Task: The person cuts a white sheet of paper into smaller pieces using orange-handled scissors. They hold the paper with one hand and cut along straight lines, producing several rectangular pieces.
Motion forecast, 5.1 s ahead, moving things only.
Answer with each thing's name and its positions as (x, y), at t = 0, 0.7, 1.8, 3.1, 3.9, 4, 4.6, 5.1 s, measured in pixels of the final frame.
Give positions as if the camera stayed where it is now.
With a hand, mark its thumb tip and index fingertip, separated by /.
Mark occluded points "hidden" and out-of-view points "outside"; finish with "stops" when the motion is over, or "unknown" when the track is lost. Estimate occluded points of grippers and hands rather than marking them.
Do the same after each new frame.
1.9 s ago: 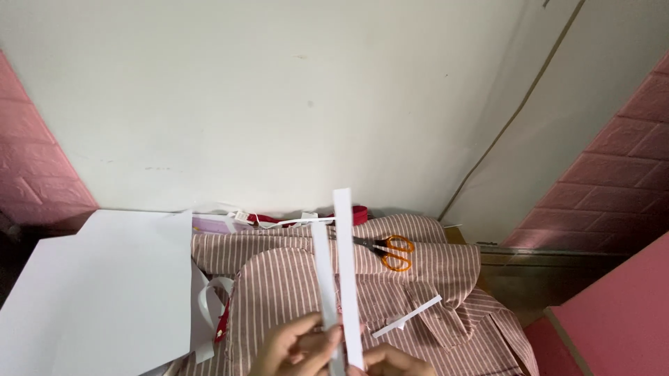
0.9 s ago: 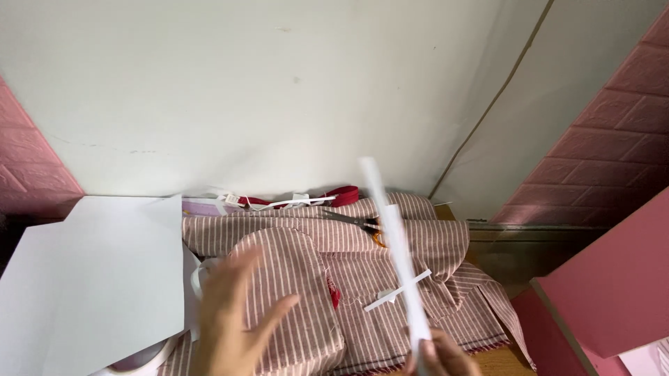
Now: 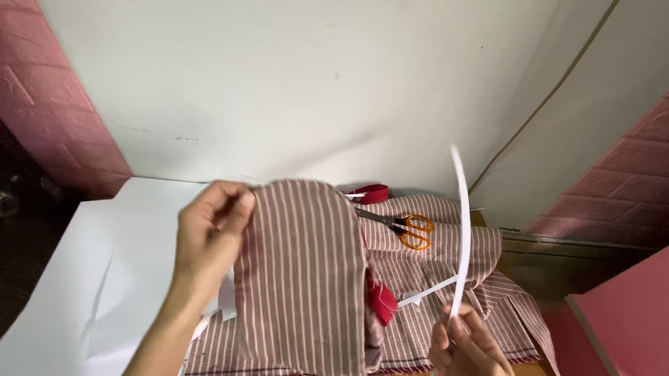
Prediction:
long white paper strips: (464, 242) (397, 233) (346, 264) (118, 293) (126, 293) stops
striped fabric pouch with red zipper: (303, 277) (202, 130) (200, 164) stops
orange-handled scissors: (399, 227) (399, 227) (399, 227) (397, 228) (423, 296) (421, 288) (366, 165) (336, 284)
short white paper strip: (428, 291) (428, 291) (428, 291) (428, 291) (427, 295) (416, 290) (336, 199) (336, 199)
left hand: (253, 197)/(258, 197) (151, 80)/(153, 72) (195, 180)/(175, 166) (136, 270)/(124, 261) (307, 319)/(313, 297) (288, 303)/(292, 281) (139, 286)/(114, 271) (148, 280)/(102, 259)
right hand: (454, 322)/(441, 312) (414, 285)/(401, 293) (377, 316)/(374, 291) (416, 245)/(416, 226) (429, 302)/(430, 292) (428, 288)/(427, 281) (352, 181)/(370, 187) (346, 304)/(350, 297)

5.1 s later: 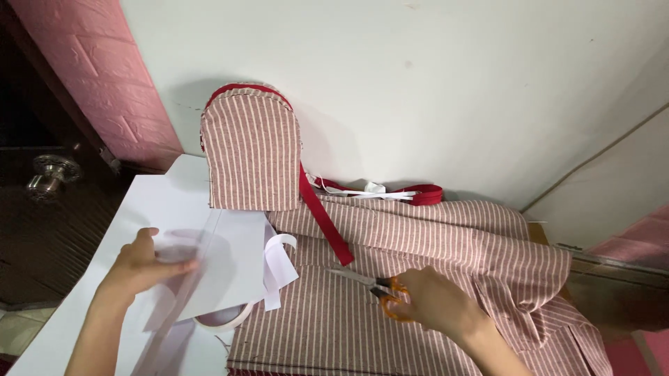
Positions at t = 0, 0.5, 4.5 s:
striped fabric pouch with red zipper: (252, 148) (252, 148) (364, 188)
orange-handled scissors: (380, 288) (426, 349) (426, 349)
white sheet of paper: (228, 259) (235, 261) (431, 328)
left hand: (196, 259)/(155, 233) (223, 250)/(174, 219) (324, 127)/(326, 98)
right hand: (387, 309)/(392, 301) (264, 288)/(273, 307) (542, 339)/(545, 328)

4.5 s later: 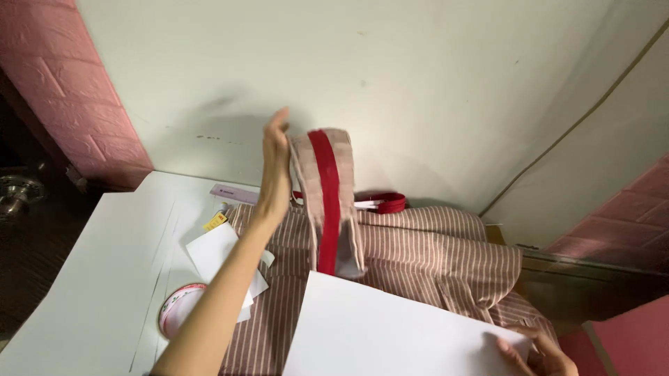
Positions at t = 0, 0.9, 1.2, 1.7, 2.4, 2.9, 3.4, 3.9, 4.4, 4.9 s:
striped fabric pouch with red zipper: (328, 201) (372, 208) (354, 197) (354, 176) (344, 172) (345, 166) (339, 168) (339, 186) (340, 172) (341, 167)
white sheet of paper: (402, 334) (426, 318) (428, 302) (426, 285) (416, 269) (412, 261) (430, 241) (463, 225) (435, 263) (411, 266)
left hand: (286, 144)/(291, 117) (347, 242)/(345, 229) (340, 203)/(330, 212) (336, 182)/(329, 193) (325, 177)/(316, 186) (327, 178)/(316, 186) (325, 177)/(318, 184) (323, 178)/(314, 186) stops
right hand: (503, 337)/(505, 327) (526, 282)/(523, 277) (530, 288)/(530, 285) (535, 267)/(534, 268) (523, 253)/(524, 255) (518, 245)/(518, 245) (554, 245)/(558, 247) (599, 233)/(602, 242) (547, 240)/(551, 242) (513, 236)/(509, 238)

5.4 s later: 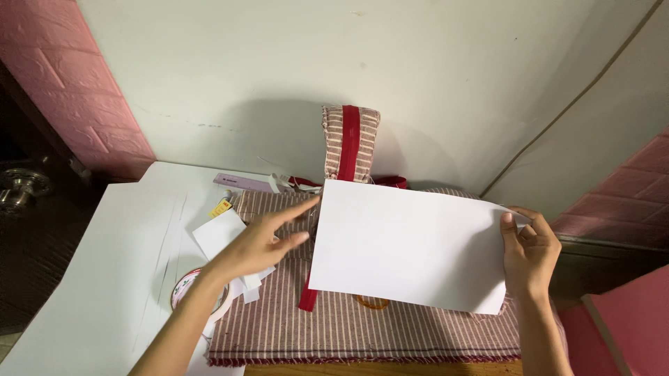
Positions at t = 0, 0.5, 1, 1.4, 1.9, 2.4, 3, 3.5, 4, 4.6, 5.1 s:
striped fabric pouch with red zipper: (349, 148) (342, 146) (336, 145) (334, 145) (334, 149) (335, 145) stops
left hand: (311, 234)/(319, 196) (311, 248)/(313, 204) (311, 243)/(312, 204) (310, 243)/(309, 204) (297, 245)/(306, 206) (304, 244)/(303, 209) (306, 243)/(307, 207) (308, 243)/(309, 207) (309, 241)/(306, 209) stops
right hand: (506, 214)/(504, 216) (509, 217)/(507, 218) (508, 216)/(508, 217) (507, 212)/(505, 213) (503, 212)/(501, 214) (500, 205)/(498, 207) stops

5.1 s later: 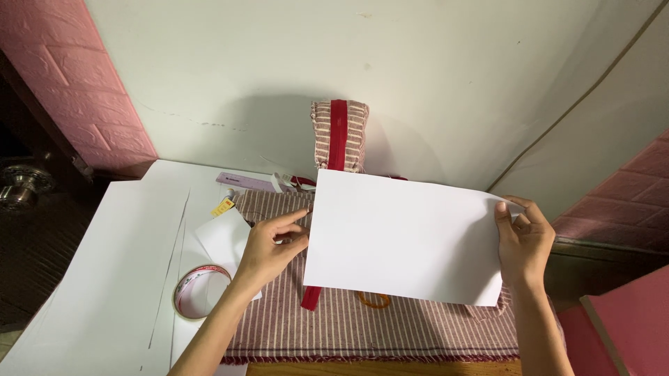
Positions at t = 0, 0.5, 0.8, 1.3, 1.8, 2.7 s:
striped fabric pouch with red zipper: (339, 141) (339, 141) (339, 140) (339, 140) (326, 146) (242, 211)
white sheet of paper: (407, 237) (407, 237) (406, 237) (410, 237) (407, 247) (393, 273)
left hand: (309, 241)/(305, 209) (309, 241)/(305, 209) (311, 240)/(306, 208) (311, 235)/(307, 216) (310, 261)/(301, 229) (346, 360)/(331, 298)
right hand: (499, 203)/(498, 204) (500, 203)/(498, 204) (500, 203)/(498, 203) (502, 205)/(501, 206) (507, 211)/(506, 212) (437, 144)/(445, 117)

